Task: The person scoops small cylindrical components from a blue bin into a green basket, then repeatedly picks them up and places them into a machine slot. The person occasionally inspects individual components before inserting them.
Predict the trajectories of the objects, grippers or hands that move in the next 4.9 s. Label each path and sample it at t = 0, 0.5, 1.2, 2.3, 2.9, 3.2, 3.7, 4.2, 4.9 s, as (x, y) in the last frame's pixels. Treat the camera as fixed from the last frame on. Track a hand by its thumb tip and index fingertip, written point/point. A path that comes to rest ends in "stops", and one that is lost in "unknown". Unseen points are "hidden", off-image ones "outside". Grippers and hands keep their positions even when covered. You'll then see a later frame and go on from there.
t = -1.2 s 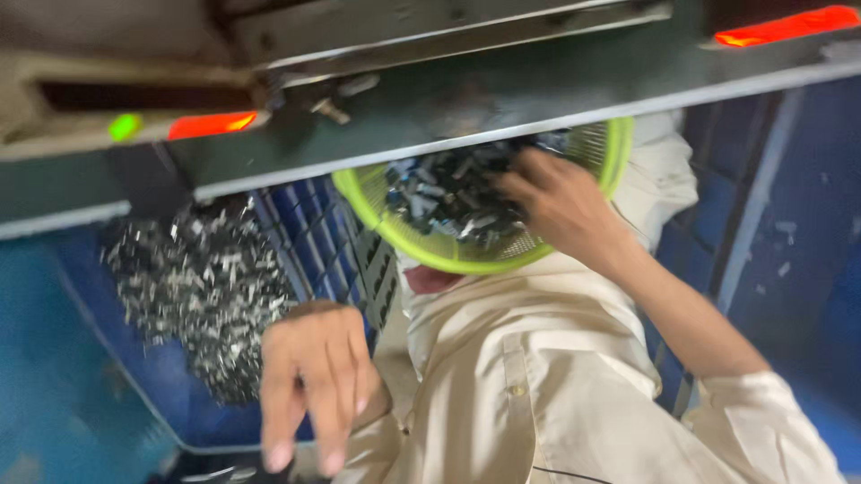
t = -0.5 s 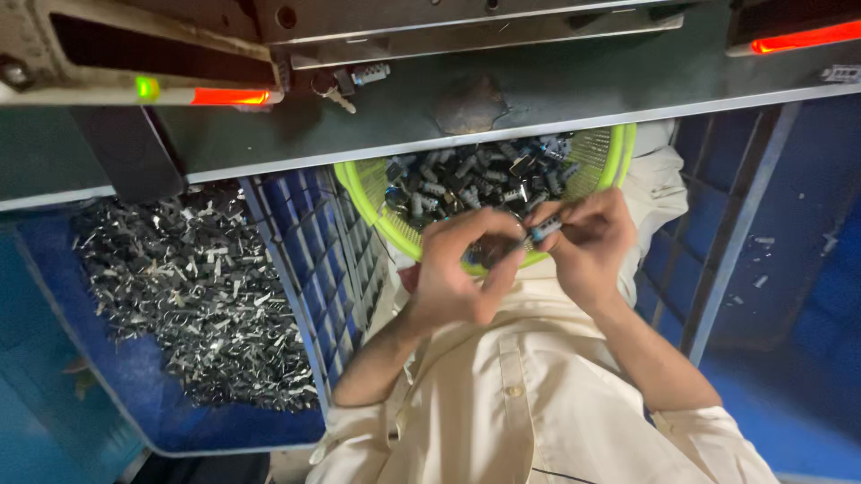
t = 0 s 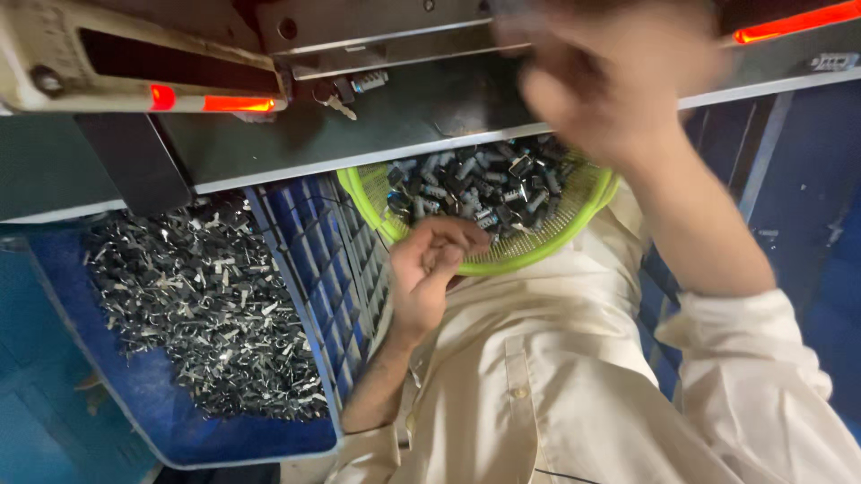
grey lock cylinder with blue end: hidden hidden hidden hidden (520, 230) (516, 229) (558, 66) (523, 151) (495, 220)
black-headed key: hidden hidden hidden hidden (488, 238) (485, 246) (426, 236) (444, 238) (473, 240)
left hand: (456, 245)/(465, 243) (441, 256)/(452, 259) (489, 236)/(480, 221) (500, 230)/(497, 223) (496, 249)/(493, 225) (478, 241)/(487, 227) (431, 233)/(428, 221) (452, 251)/(462, 256) (467, 239)/(474, 222)

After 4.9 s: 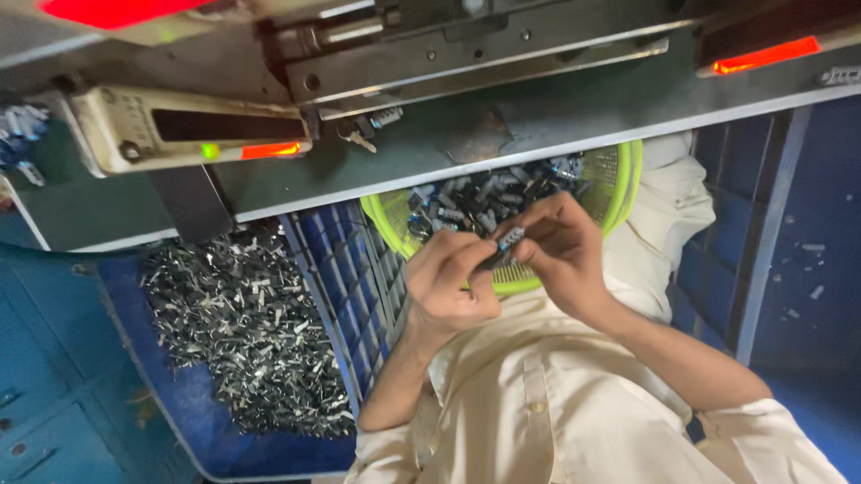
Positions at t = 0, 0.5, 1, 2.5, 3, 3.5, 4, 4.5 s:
grey lock cylinder with blue end: (510, 241) (519, 128) hidden hidden hidden hidden hidden hidden
grey lock cylinder with blue end: hidden hidden hidden (530, 238) (570, 148) outside (551, 28) (532, 227)
black-headed key: hidden hidden hidden (472, 304) (461, 267) (452, 281) (468, 277) (473, 263)
left hand: (482, 260)/(487, 244) (475, 284)/(463, 260) (535, 234)/(524, 220) (494, 284)/(482, 287) (459, 260)/(471, 251) (477, 265)/(483, 277) (499, 267)/(490, 279) (515, 244)/(519, 230)
right hand: (518, 247)/(530, 226) (502, 148)/(517, 119) (499, 27)/(464, 1) (531, 225)/(557, 211) (563, 151)/(605, 113) outside (534, 9)/outside (543, 239)/(544, 205)

